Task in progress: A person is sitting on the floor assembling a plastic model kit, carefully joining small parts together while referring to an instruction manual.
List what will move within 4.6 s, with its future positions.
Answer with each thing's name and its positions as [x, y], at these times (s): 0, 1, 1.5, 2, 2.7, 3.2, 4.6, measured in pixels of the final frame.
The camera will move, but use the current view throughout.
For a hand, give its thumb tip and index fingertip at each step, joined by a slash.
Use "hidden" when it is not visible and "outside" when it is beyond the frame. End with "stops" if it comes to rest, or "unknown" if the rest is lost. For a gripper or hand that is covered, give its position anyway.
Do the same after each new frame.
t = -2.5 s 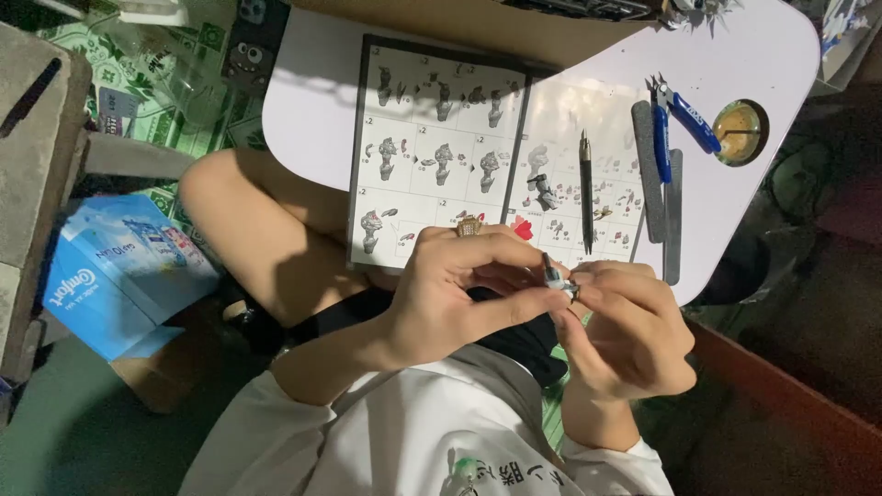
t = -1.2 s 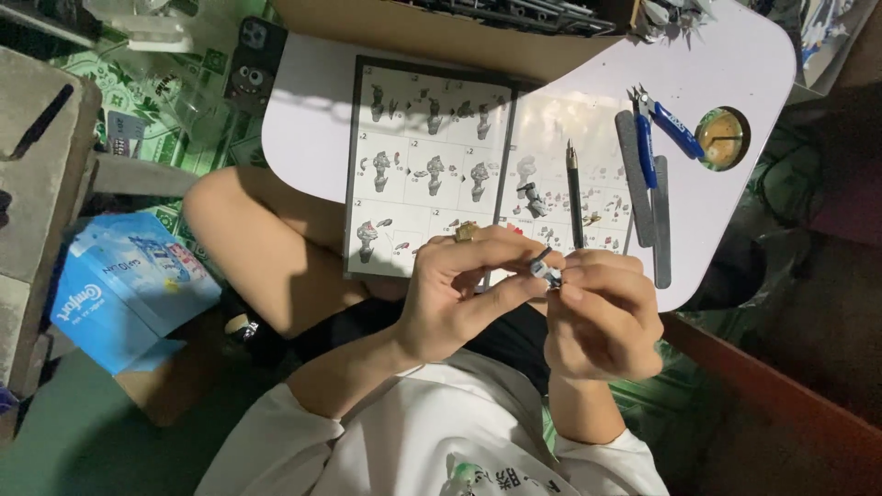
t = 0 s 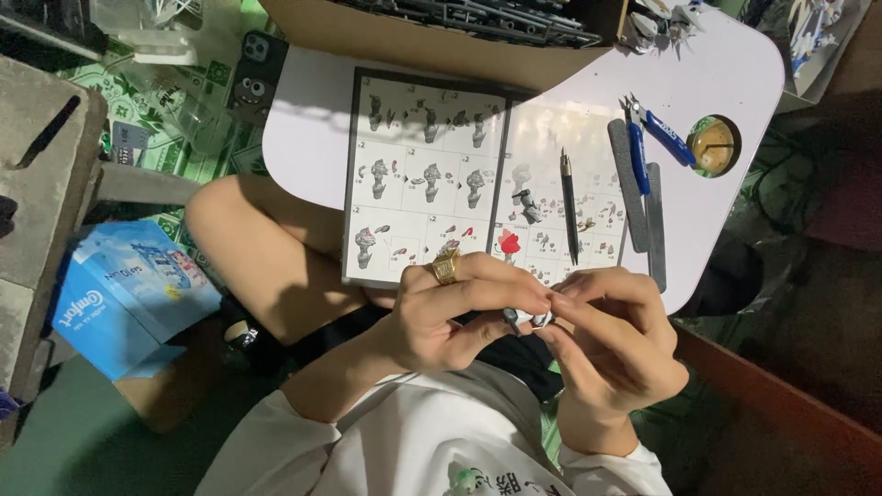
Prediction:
small gray and white model subassembly: [528, 317] [534, 335] [545, 302] [553, 282] [554, 256] [546, 265] [610, 298]
left hand: [514, 319]/[542, 300] [515, 338]/[545, 313] [527, 310]/[543, 282] [531, 308]/[548, 294] [548, 278]/[546, 261] [561, 293]/[538, 275] [605, 315]/[616, 291]
right hand: [543, 321]/[564, 293] [555, 329]/[567, 306] [563, 302]/[539, 287] [560, 295]/[534, 297] [547, 264]/[542, 291] [561, 263]/[556, 247] [596, 294]/[622, 288]

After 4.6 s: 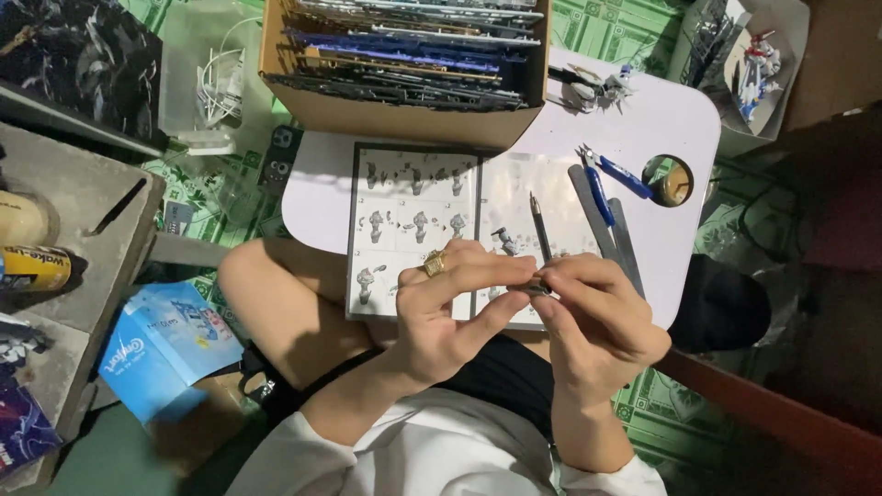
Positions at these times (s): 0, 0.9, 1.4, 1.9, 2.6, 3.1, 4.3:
small gray and white model subassembly: [537, 287] [543, 308] [519, 275] [547, 296] [561, 284] [551, 275] [589, 212]
left hand: [529, 297]/[532, 275] [521, 311]/[536, 299] [499, 273]/[500, 257] [445, 287]/[457, 276] [468, 281]/[468, 265] [467, 263]/[472, 254] [566, 181]/[570, 164]
right hand: [534, 290]/[551, 282] [549, 319]/[558, 296] [537, 277]/[535, 261] [556, 291]/[551, 286] [568, 271]/[561, 267] [557, 264]/[551, 257] [604, 206]/[598, 192]

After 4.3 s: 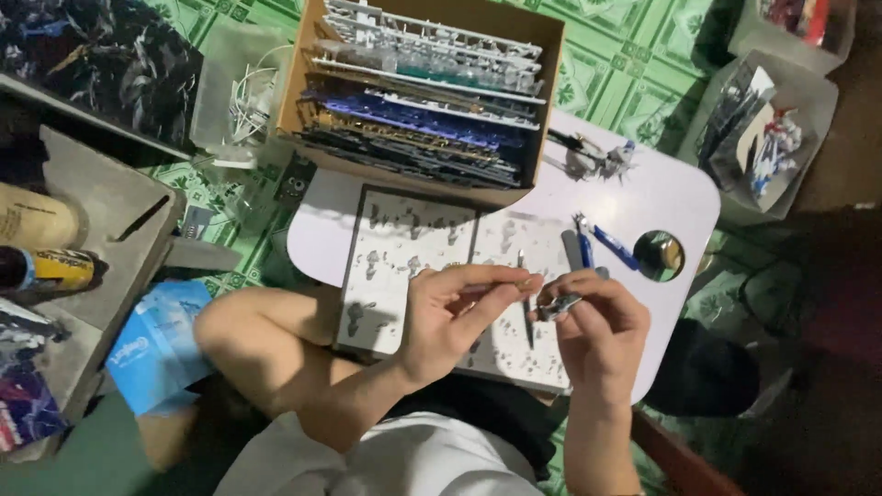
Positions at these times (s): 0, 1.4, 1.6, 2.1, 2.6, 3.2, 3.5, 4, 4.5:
small gray and white model subassembly: [557, 306] [623, 204] [634, 208] [663, 184] [659, 181] [662, 177] [655, 179] [646, 179] [636, 202]
left hand: [526, 290]/[533, 275] [602, 212]/[616, 184] [614, 213]/[634, 194] [643, 185]/[669, 160] [643, 181]/[667, 154] [643, 181]/[666, 156] [636, 174]/[664, 147] [634, 190]/[663, 137] [624, 225]/[635, 179]
right hand: [570, 304]/[568, 288] [640, 203]/[629, 191] [653, 200]/[639, 187] [687, 183]/[674, 167] [679, 177]/[670, 161] [677, 175]/[669, 162] [668, 177]/[669, 161] [665, 189]/[663, 167] [634, 220]/[662, 188]

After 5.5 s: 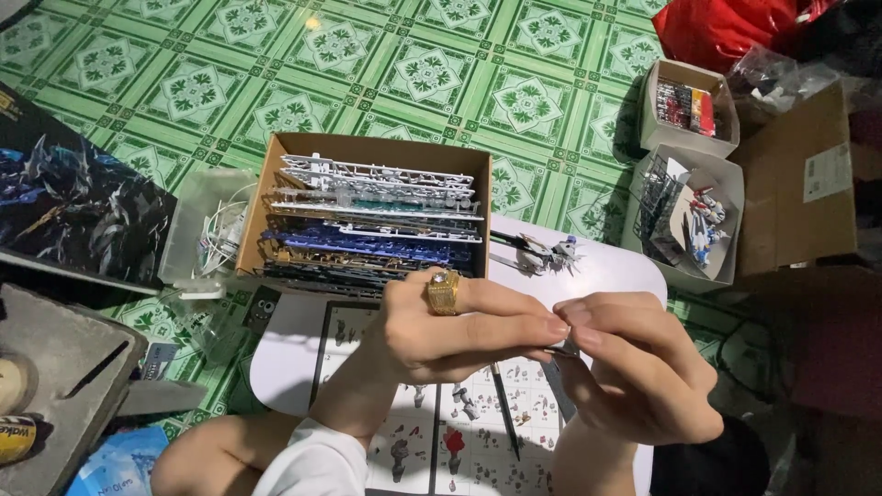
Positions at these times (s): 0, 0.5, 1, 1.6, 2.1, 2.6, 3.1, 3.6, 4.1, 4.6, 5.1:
small gray and white model subassembly: [566, 344] [553, 313] [559, 308] [567, 333] [570, 321] [590, 296] [595, 309] [596, 314] [599, 294] [600, 284] [604, 288]
left hand: [534, 342]/[554, 327] [544, 333]/[544, 296] [546, 332]/[541, 291] [550, 353]/[561, 304] [555, 348]/[556, 301] [553, 309]/[556, 282] [553, 316]/[557, 283] [549, 320]/[558, 285] [556, 318]/[557, 283] [564, 307]/[570, 292] [565, 315]/[567, 287]
right hand: [568, 352]/[585, 328] [563, 326]/[584, 284] [584, 337]/[583, 289] [567, 337]/[587, 305] [574, 329]/[600, 296] [587, 301]/[597, 279] [582, 316]/[603, 292] [589, 318]/[604, 298] [590, 307]/[608, 294] [582, 300]/[608, 285] [587, 304]/[613, 296]

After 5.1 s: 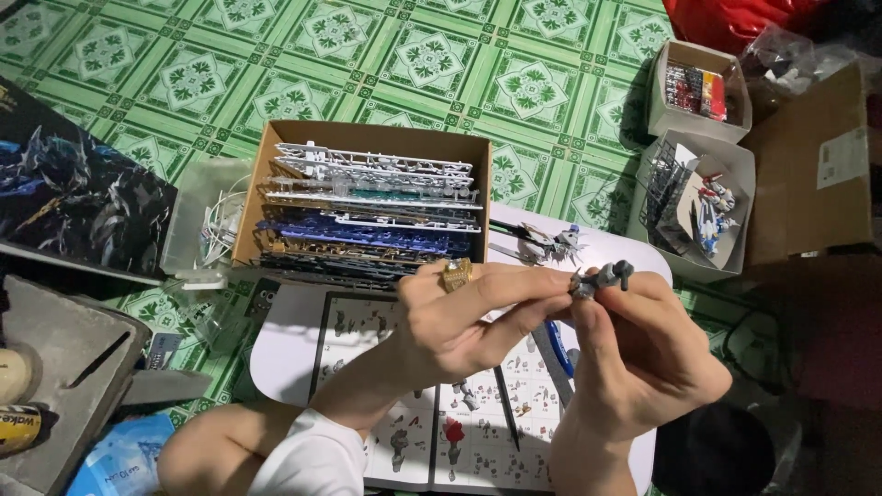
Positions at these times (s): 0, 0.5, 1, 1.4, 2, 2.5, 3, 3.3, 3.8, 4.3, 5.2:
small gray and white model subassembly: [601, 280] [562, 285] [556, 306] [579, 283] [585, 313] [585, 331] [589, 342] [581, 344] [568, 353] [551, 362] [573, 338]
left hand: [559, 308]/[560, 279] [534, 299]/[540, 273] [531, 322]/[534, 299] [549, 300]/[550, 264] [552, 314]/[554, 293] [550, 329]/[547, 305] [550, 341]/[549, 315] [531, 345]/[537, 324] [523, 361]/[519, 334] [513, 367]/[514, 347] [533, 346]/[538, 322]
right hand: [584, 297]/[611, 288] [560, 301]/[575, 287] [555, 324]/[574, 310] [569, 292]/[595, 270] [572, 304]/[607, 295] [571, 328]/[602, 314] [573, 352]/[608, 323] [567, 339]/[599, 325] [558, 357]/[568, 323] [550, 355]/[552, 328] [559, 329]/[589, 311]

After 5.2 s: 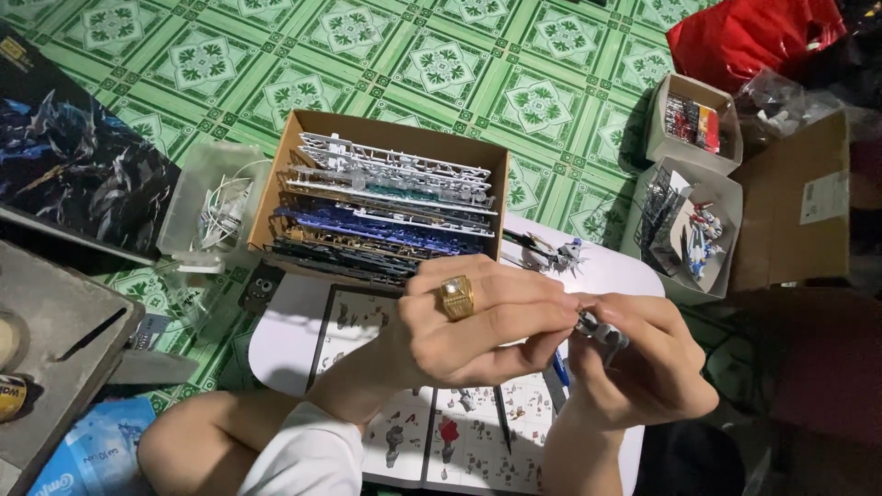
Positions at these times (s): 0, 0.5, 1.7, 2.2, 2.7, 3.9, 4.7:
small gray and white model subassembly: [601, 331] [599, 344] [606, 354] [606, 354] [590, 349] [590, 307] [600, 315]
left hand: [569, 333]/[574, 311] [562, 330]/[571, 313] [514, 349]/[576, 327] [532, 346]/[579, 325] [551, 350]/[559, 319] [559, 326]/[565, 288] [567, 327]/[579, 292]
right hand: [580, 325]/[612, 308] [577, 336]/[608, 323] [578, 351]/[607, 328] [581, 352]/[606, 330] [571, 348]/[597, 331] [582, 320]/[609, 312] [597, 329]/[595, 305]

